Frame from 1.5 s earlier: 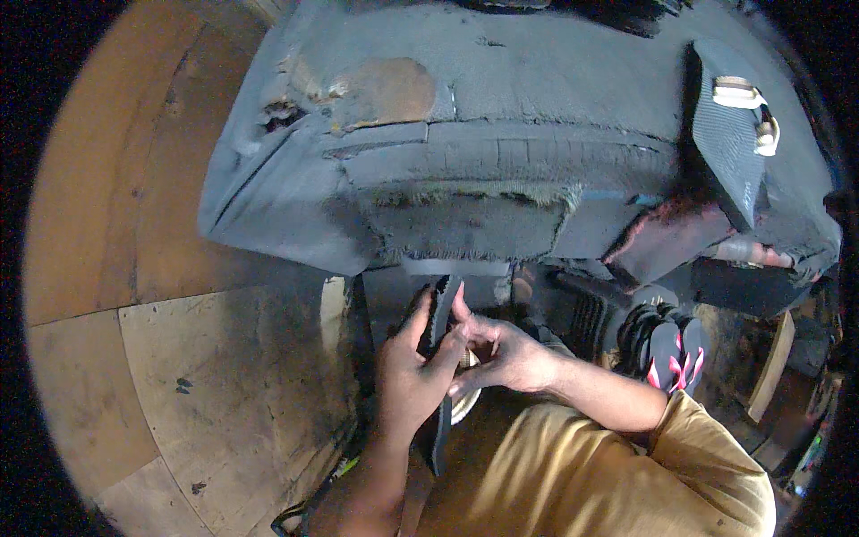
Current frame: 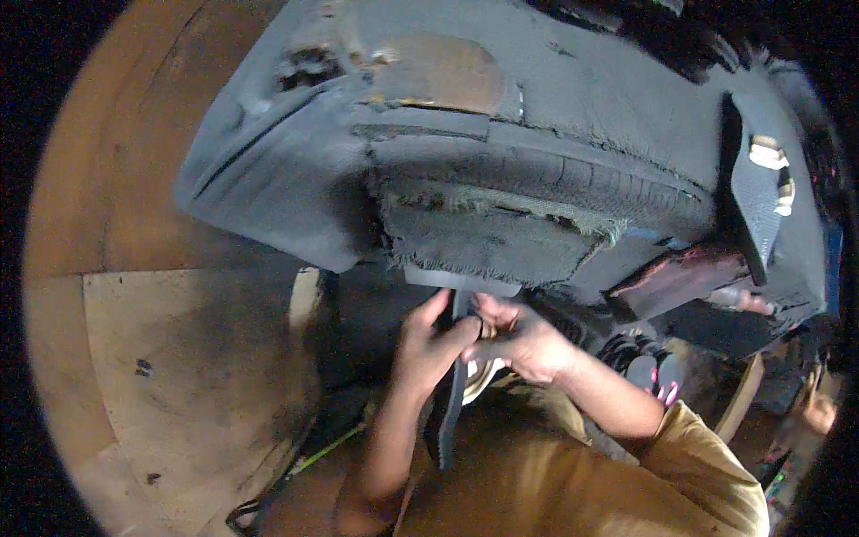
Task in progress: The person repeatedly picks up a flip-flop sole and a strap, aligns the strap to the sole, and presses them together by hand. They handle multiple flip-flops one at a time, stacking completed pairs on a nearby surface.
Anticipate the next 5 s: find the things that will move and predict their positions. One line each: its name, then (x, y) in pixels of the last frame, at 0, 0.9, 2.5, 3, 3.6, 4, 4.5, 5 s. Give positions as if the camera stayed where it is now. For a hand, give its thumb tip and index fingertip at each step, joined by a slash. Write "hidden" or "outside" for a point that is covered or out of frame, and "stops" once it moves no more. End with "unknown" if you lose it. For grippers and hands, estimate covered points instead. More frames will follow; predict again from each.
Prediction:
black flip-flop with cream strap: (454, 373) (456, 328) (518, 331) (401, 382) (472, 332) (433, 333) (467, 379) (498, 310)
left hand: (474, 326)/(467, 291) (470, 348)/(450, 309) (439, 356)/(435, 317) (382, 470)/(357, 450) (467, 325)/(446, 296) (424, 393)/(404, 351) (438, 407)/(418, 376) (461, 332)/(439, 308)
right hand: (471, 350)/(460, 313) (470, 372)/(450, 338) (573, 340)/(563, 325) (469, 341)/(454, 311) (522, 347)/(515, 346) (506, 287)/(487, 280) (475, 333)/(468, 327) (520, 341)/(507, 335)

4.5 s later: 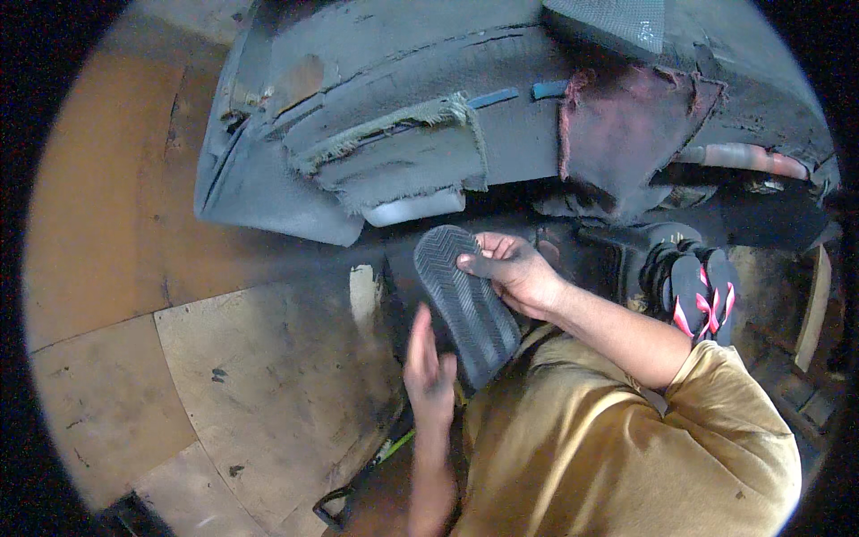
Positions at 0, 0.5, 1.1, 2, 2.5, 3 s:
black flip-flop with cream strap: (466, 303) (475, 232) (486, 303) (457, 250) (392, 292) (428, 335)
left hand: (451, 339)/(432, 315) (440, 257)/(423, 245) (425, 301)/(423, 285) (415, 256)/(403, 244) (340, 355)/(316, 339) (431, 436)/(377, 422)
right hand: (459, 257)/(454, 255) (532, 265)/(521, 263) (536, 298)/(535, 255) (505, 283)/(457, 246) (439, 331)/(378, 313) (486, 385)/(424, 397)

